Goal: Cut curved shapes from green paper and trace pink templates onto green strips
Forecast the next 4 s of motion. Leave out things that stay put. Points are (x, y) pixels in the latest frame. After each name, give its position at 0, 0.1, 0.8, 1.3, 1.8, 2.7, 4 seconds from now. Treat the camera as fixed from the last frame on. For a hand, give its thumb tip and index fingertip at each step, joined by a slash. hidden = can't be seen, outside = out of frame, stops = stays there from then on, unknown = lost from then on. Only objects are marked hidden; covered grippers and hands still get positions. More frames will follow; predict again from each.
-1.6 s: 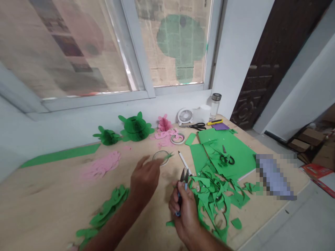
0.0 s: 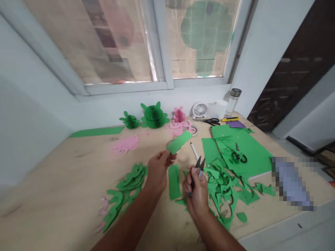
blue-handled thread snips: (198, 172) (196, 173) (168, 201) (196, 175) (188, 193) stops
folded green paper strip: (180, 142) (170, 161) (126, 247) outside outside (138, 247) (133, 246)
left hand: (171, 149)/(173, 153) (165, 170)/(165, 172) (143, 239)/(149, 234) outside outside (103, 230)/(109, 223) (93, 241)/(95, 238)
right hand: (192, 167)/(190, 173) (190, 168)/(189, 171) (154, 206)/(169, 206) (195, 179)/(195, 170) (161, 225)/(156, 230) (156, 224)/(165, 234) (153, 222)/(162, 234)

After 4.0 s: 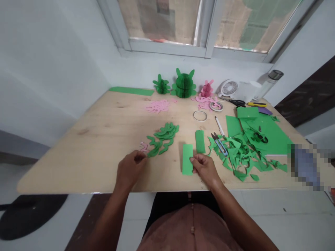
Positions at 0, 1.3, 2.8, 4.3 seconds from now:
small green curved cutout: (152, 150) (185, 158) (192, 162) (189, 160)
left hand: (145, 159)/(145, 159) (186, 166)/(182, 167) (193, 162)/(190, 163) (188, 159)/(187, 162)
right hand: (190, 158)/(194, 167) (188, 156)/(190, 162) (195, 151)/(199, 160) (191, 150)/(193, 158)

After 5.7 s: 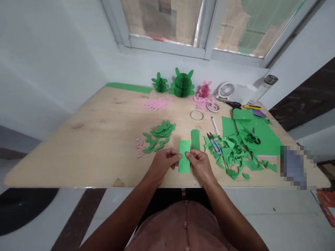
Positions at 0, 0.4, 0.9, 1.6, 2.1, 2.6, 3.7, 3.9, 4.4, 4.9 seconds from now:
pink curved paper template: (140, 147) (140, 147) (140, 147) (140, 147) (140, 147) (140, 147) (118, 155) (128, 172) (179, 157) (180, 158)
small green curved cutout: (184, 156) (183, 155) (182, 154) (182, 155) (181, 157) (150, 130) hidden hidden hidden hidden
left hand: (183, 156)/(180, 158) (182, 155)/(179, 158) (181, 153)/(179, 157) (180, 154)/(178, 157) (180, 157)/(177, 160) (150, 131)/(150, 131) (109, 153)/(106, 156) (125, 156)/(127, 160) (180, 147)/(184, 148) (185, 151)/(179, 142)

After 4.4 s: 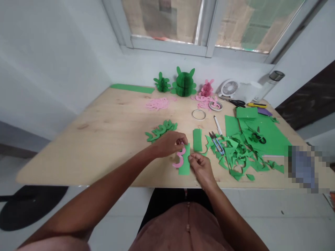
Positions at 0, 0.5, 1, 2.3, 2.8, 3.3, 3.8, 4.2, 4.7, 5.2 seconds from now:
pink curved paper template: (180, 157) (181, 158) (184, 157) (180, 160) (182, 161) (185, 162) stops
left hand: (181, 146)/(185, 148) (186, 151)/(181, 141) (188, 149)/(185, 147) (186, 153)/(185, 157) (186, 155)/(187, 158) (189, 157)/(189, 158) (190, 156)/(189, 158) (190, 154)/(189, 156) stops
right hand: (188, 156)/(190, 163) (189, 155)/(188, 162) (187, 156)/(187, 163) (182, 162)/(183, 166) (183, 161)/(187, 167) (188, 153)/(195, 162) (188, 154)/(193, 161) stops

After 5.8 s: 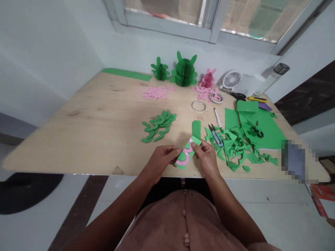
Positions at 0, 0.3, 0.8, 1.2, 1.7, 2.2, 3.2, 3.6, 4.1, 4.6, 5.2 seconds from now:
folded green paper strip: (187, 153) (189, 151) (188, 151) (188, 151) (187, 151) (186, 153) (184, 154) (182, 155) (181, 154) (177, 156) (177, 156)
pink curved paper template: (186, 152) (188, 152) (187, 151) (187, 151) (186, 152) (185, 152) (183, 154) (181, 154) (180, 154) (177, 156) (177, 156)
left hand: (184, 151)/(184, 156) (182, 158)/(181, 161) (180, 162)/(179, 164) (179, 161)/(178, 164) (178, 162)/(176, 164) (177, 163)/(174, 166) (176, 165)/(173, 168) (177, 166)/(173, 168) (160, 158)/(168, 152) (167, 157)/(177, 157) (166, 160)/(174, 158)
right hand: (192, 142)/(194, 150) (193, 142)/(195, 148) (192, 142)/(193, 145) (192, 142)/(193, 145) (191, 143)/(192, 146) (190, 143)/(192, 149) (188, 144)/(189, 150) (186, 144)/(187, 149) (183, 144)/(185, 149) (177, 143)/(179, 147) (176, 143)/(180, 148)

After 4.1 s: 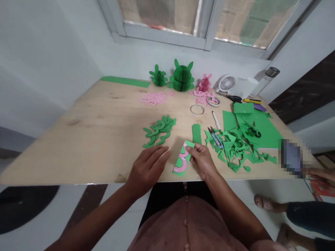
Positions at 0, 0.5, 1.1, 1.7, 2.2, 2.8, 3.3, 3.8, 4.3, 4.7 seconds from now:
left hand: (164, 163)/(171, 156) (170, 161)/(179, 161) (170, 164)/(177, 162) (172, 162)/(179, 160) (169, 155)/(174, 153) (179, 154)/(178, 159) (179, 156)/(176, 161) (177, 156)/(176, 161) (176, 156)/(174, 161) (175, 146)/(176, 149)
right hand: (185, 147)/(188, 152) (179, 147)/(182, 151) (179, 147)/(182, 152) (180, 156)/(182, 159) (181, 155)/(182, 160) (182, 155)/(184, 161) (180, 155)/(184, 162) (179, 155)/(183, 163) (178, 155)/(180, 161) (177, 156)/(178, 162)

